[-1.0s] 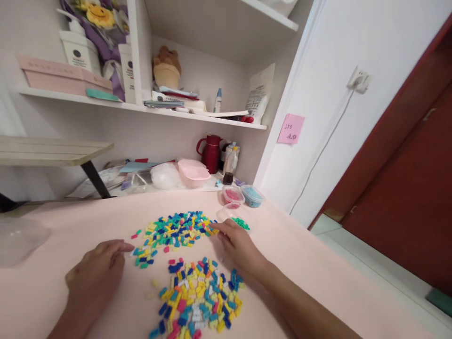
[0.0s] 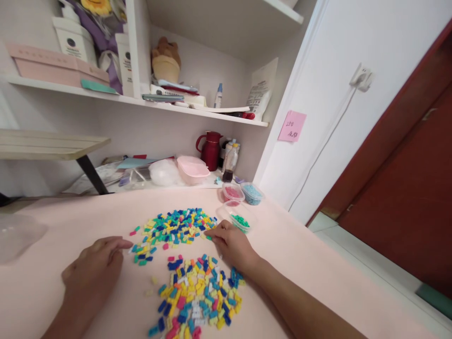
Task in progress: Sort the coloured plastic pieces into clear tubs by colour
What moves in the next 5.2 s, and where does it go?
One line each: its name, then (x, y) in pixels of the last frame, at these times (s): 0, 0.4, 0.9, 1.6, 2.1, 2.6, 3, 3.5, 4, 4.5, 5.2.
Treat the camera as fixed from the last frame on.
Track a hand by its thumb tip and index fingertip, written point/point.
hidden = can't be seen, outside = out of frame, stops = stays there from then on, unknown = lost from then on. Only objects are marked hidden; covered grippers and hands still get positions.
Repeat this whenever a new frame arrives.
right hand: (215, 238)/(204, 234) (215, 240)/(204, 235) (219, 241)/(214, 240) (219, 230)/(208, 223) (195, 261)/(184, 253) (190, 267)/(182, 245) (196, 256)/(186, 253) (199, 250)/(193, 254) (198, 254)/(187, 255) (201, 254)/(184, 257) (204, 245)/(193, 246)

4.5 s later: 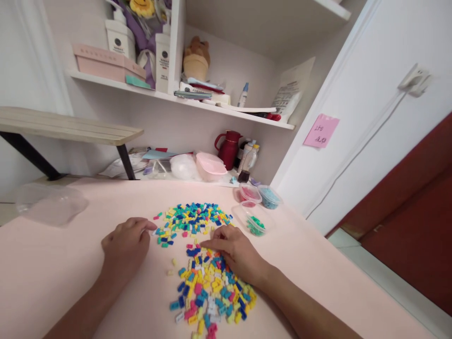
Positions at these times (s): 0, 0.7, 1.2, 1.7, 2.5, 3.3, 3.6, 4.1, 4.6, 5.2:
left hand: (142, 231)/(155, 231) (142, 229)/(154, 230) (142, 229)/(153, 229) (144, 225)/(151, 226) (142, 232)/(155, 231) (146, 234)/(155, 225) (146, 236)/(151, 231) (136, 239)/(145, 234) (152, 263)/(166, 245) (172, 256)/(187, 239)
right hand: (218, 245)/(202, 246) (220, 238)/(210, 237) (225, 239)/(219, 239) (268, 208)/(263, 207) (201, 282)/(193, 240) (212, 260)/(198, 257) (206, 274)/(194, 258) (204, 279)/(193, 258) stops

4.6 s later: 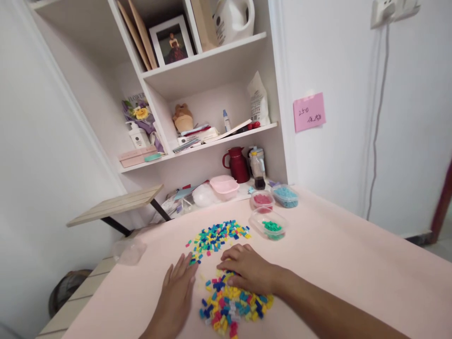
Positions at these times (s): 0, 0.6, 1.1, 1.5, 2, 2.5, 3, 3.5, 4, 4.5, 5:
left hand: (189, 280)/(199, 266) (204, 274)/(214, 258) (183, 245)/(192, 239) (187, 250)/(197, 243) (202, 263)/(221, 246) (205, 263)/(223, 257) (189, 247)/(199, 245) (191, 249)/(203, 248) (199, 258)/(215, 254) (204, 266)/(225, 255) (202, 256)/(216, 253)
right hand: (227, 288)/(217, 272) (227, 288)/(216, 271) (241, 240)/(234, 243) (240, 246)/(231, 242) (237, 251)/(227, 247) (238, 251)/(234, 255) (258, 216)/(258, 217) (246, 232)/(241, 232) (230, 262)/(225, 256) (232, 254)/(229, 258) (237, 256)/(227, 255)

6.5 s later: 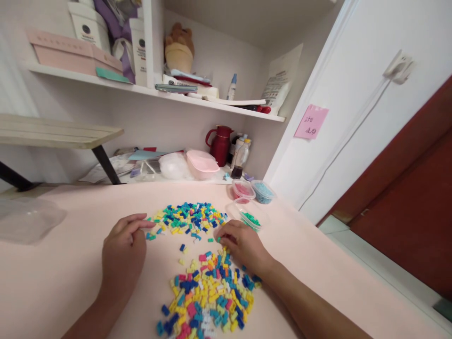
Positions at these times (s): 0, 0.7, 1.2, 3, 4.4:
left hand: (140, 228)/(154, 228) (135, 229)/(147, 223) (144, 230)/(155, 227) (142, 223)/(148, 217) (142, 228)/(151, 224)
right hand: (224, 239)/(218, 240) (255, 210)/(246, 205) (220, 248)/(212, 252) (245, 215)/(235, 211) (224, 233)/(214, 231)

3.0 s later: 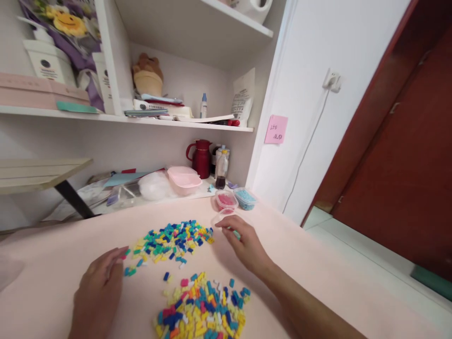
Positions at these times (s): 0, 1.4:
right hand: (225, 230)/(215, 227) (209, 251)/(199, 251)

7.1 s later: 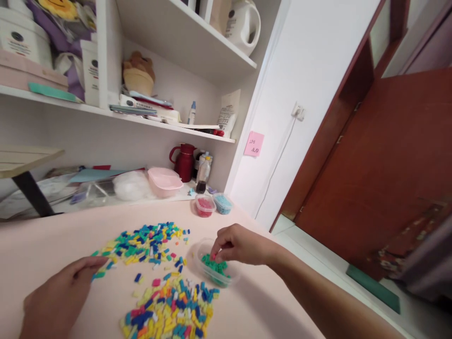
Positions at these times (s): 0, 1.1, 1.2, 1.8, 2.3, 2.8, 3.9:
clear tub of green pieces: (215, 264) (209, 230) (209, 230) (214, 232) stops
left hand: (85, 262)/(99, 262) (87, 265)/(105, 263) (87, 266)/(105, 262) (90, 267)/(106, 264) (88, 267)/(101, 264) (84, 267)/(99, 260) (109, 286)/(144, 257)
right hand: (218, 262)/(212, 261) (210, 232)/(207, 224) (202, 231)/(197, 224) (174, 260)/(165, 259) (190, 240)/(187, 241) (217, 218)/(210, 218) (169, 263)/(155, 273)

